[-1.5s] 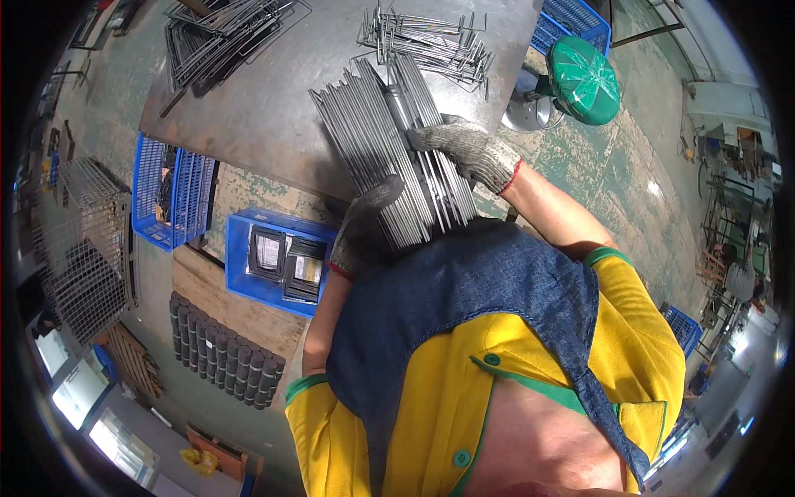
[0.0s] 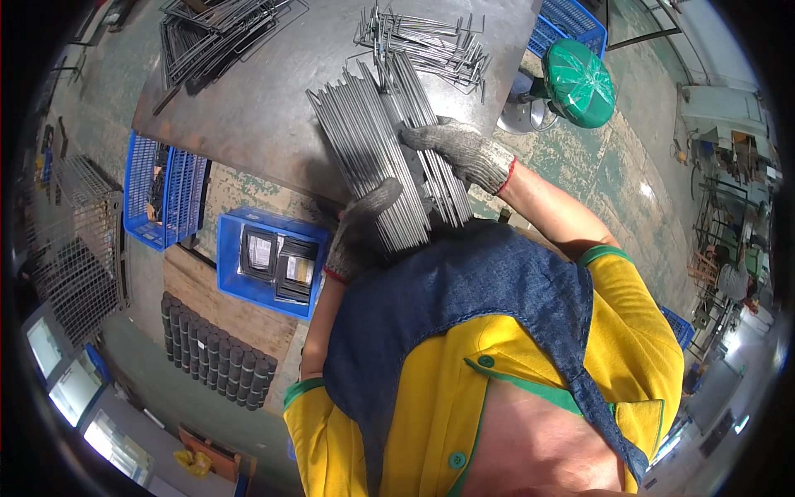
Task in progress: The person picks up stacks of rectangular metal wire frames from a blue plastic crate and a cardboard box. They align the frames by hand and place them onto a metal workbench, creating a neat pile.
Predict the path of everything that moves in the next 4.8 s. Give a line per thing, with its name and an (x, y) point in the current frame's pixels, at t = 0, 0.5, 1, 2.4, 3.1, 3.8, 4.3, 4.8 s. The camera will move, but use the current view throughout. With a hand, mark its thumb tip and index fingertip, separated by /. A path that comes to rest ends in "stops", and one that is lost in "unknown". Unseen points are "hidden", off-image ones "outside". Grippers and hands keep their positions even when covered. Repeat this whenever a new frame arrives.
left hand: (391, 185)/(414, 183) (389, 189)/(411, 185) (396, 199)/(411, 182) (387, 211)/(405, 186) (388, 210)/(399, 191) (389, 216)/(408, 187) (389, 218)/(402, 189) (392, 214)/(409, 188)
right hand: (405, 134)/(396, 137) (412, 134)/(400, 136) (422, 128)/(408, 140) (429, 136)/(406, 147) (432, 131)/(407, 150) (433, 143)/(409, 144) (434, 131)/(411, 148) (432, 152)/(414, 144)

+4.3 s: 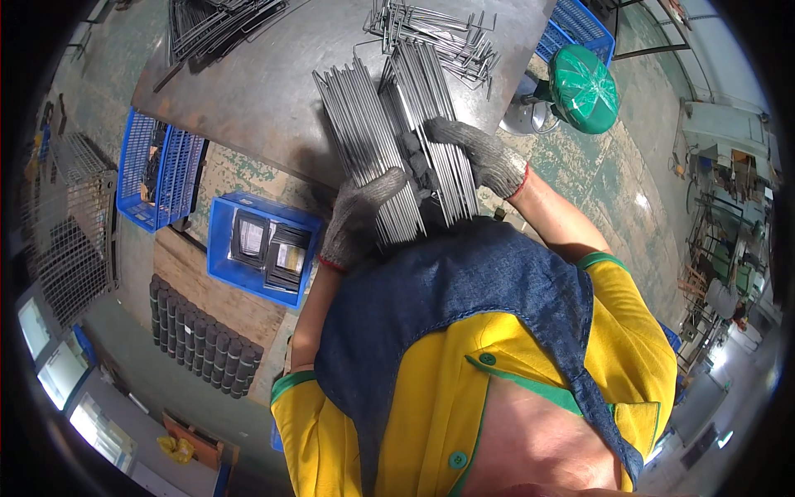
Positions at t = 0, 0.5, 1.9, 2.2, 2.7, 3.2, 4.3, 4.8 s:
stack of rectangular wire frames: (396, 140) (400, 145) (401, 146) (400, 147) (398, 149) (396, 150) (393, 153) (390, 157)
right hand: (437, 118)/(413, 134) (435, 137)/(416, 131) (438, 131)/(408, 152) (440, 127)/(416, 137) (438, 128)/(405, 147) (433, 127)/(401, 142) (431, 129)/(404, 139) (429, 133)/(407, 142)

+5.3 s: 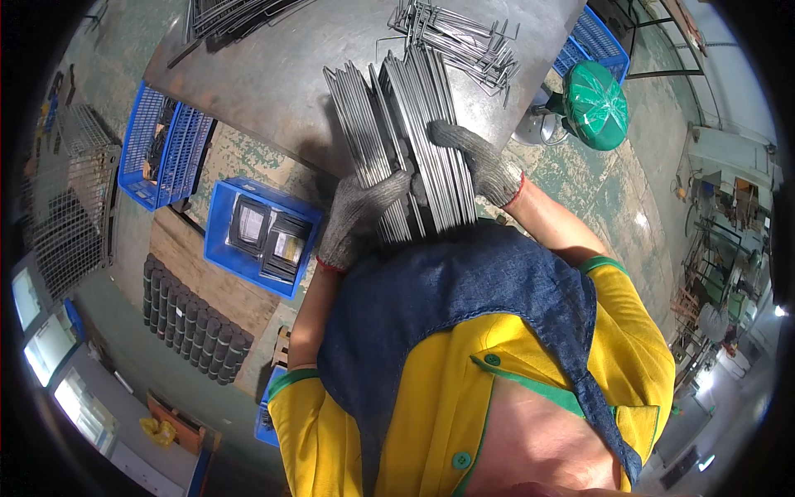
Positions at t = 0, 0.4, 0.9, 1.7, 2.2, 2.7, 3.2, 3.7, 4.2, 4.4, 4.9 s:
left hand: (402, 182)/(407, 170) (387, 183)/(401, 171) (379, 185)/(391, 174) (401, 181)/(406, 176) (384, 186)/(392, 172) (396, 191)/(407, 178) (404, 185)/(408, 182) (391, 183)/(397, 174) (383, 183)/(391, 169) (383, 185)/(389, 172) (399, 183)/(395, 172)
right hand: (441, 125)/(415, 129) (440, 134)/(409, 139) (439, 141)/(415, 142) (434, 142)/(413, 144) (434, 138)/(408, 147) (434, 158)/(416, 139) (442, 129)/(419, 122) (450, 110)/(405, 120) (447, 109)/(398, 124) (448, 110)/(398, 126) (441, 113)/(407, 119)

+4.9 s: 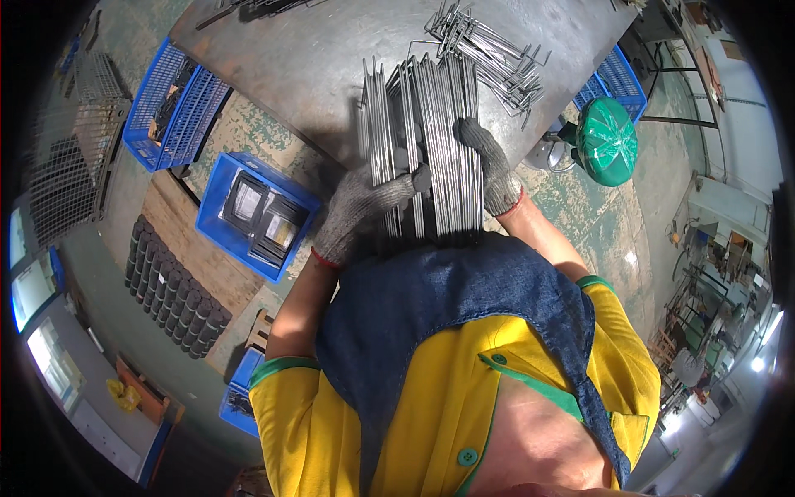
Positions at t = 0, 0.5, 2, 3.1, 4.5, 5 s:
left hand: (415, 181)/(412, 170) (384, 185)/(394, 177) (399, 179)/(403, 174) (392, 182)/(390, 179) (385, 174)/(382, 172) (388, 168)/(387, 168)

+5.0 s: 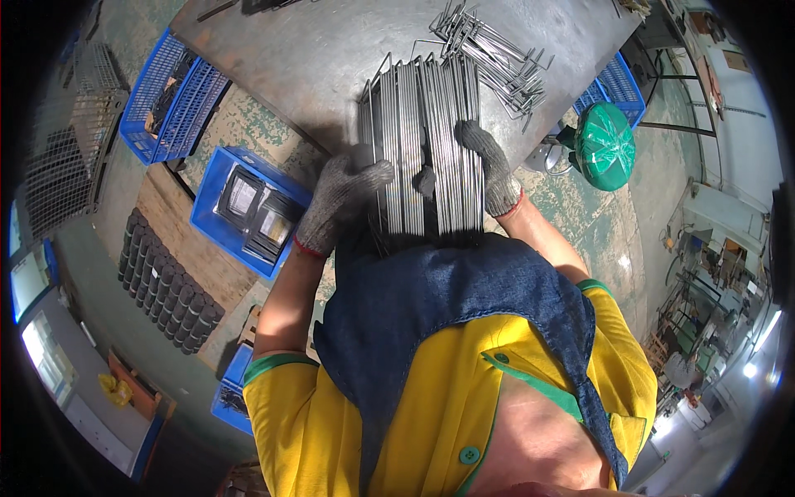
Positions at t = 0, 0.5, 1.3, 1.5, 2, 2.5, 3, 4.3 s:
stack of rectangular wire frames: (422, 149) (425, 144) (380, 170) (307, 214) (212, 242) (242, 189) (237, 194) hidden
single rectangular wire frame: hidden hidden (321, 168) (249, 250) (270, 317) hidden hidden (518, 396)
left hand: (389, 169)/(388, 168) (393, 165)/(393, 157) (342, 194)/(332, 172) (250, 272)/(253, 261) (267, 329)/(275, 326) (347, 304)/(354, 302) (344, 304)/(352, 305) (505, 406)/(502, 393)
right hand: (468, 124)/(438, 123) (450, 134)/(434, 125) (418, 124)/(381, 122) (321, 189)/(291, 195) (208, 238)/(219, 239) (263, 203)/(264, 200) (259, 205)/(261, 199) (441, 386)/(446, 379)

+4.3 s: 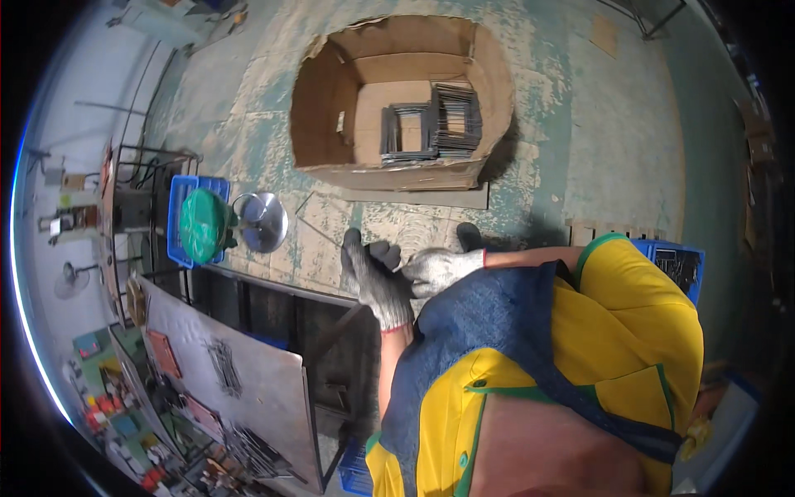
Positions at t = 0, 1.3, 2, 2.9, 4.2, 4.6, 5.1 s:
single rectangular wire frame: (335, 230) (443, 85) (456, 115) (464, 127) hidden hidden hidden
stack of rectangular wire frames: (455, 121) (455, 121) (455, 121) (455, 121) (469, 133) stops
left hand: (354, 242)/(358, 236) (443, 91)/(439, 89) (471, 139)/(463, 143) (467, 155)/(463, 158) (494, 118)/(480, 124) (494, 116)/(479, 121) (503, 120)/(495, 119)
right hand: (415, 294)/(413, 282) (439, 122)/(440, 126) (442, 146)/(443, 145) (455, 153)/(452, 155) (469, 96)/(469, 98) (473, 100)/(469, 103) (476, 98)/(478, 100)

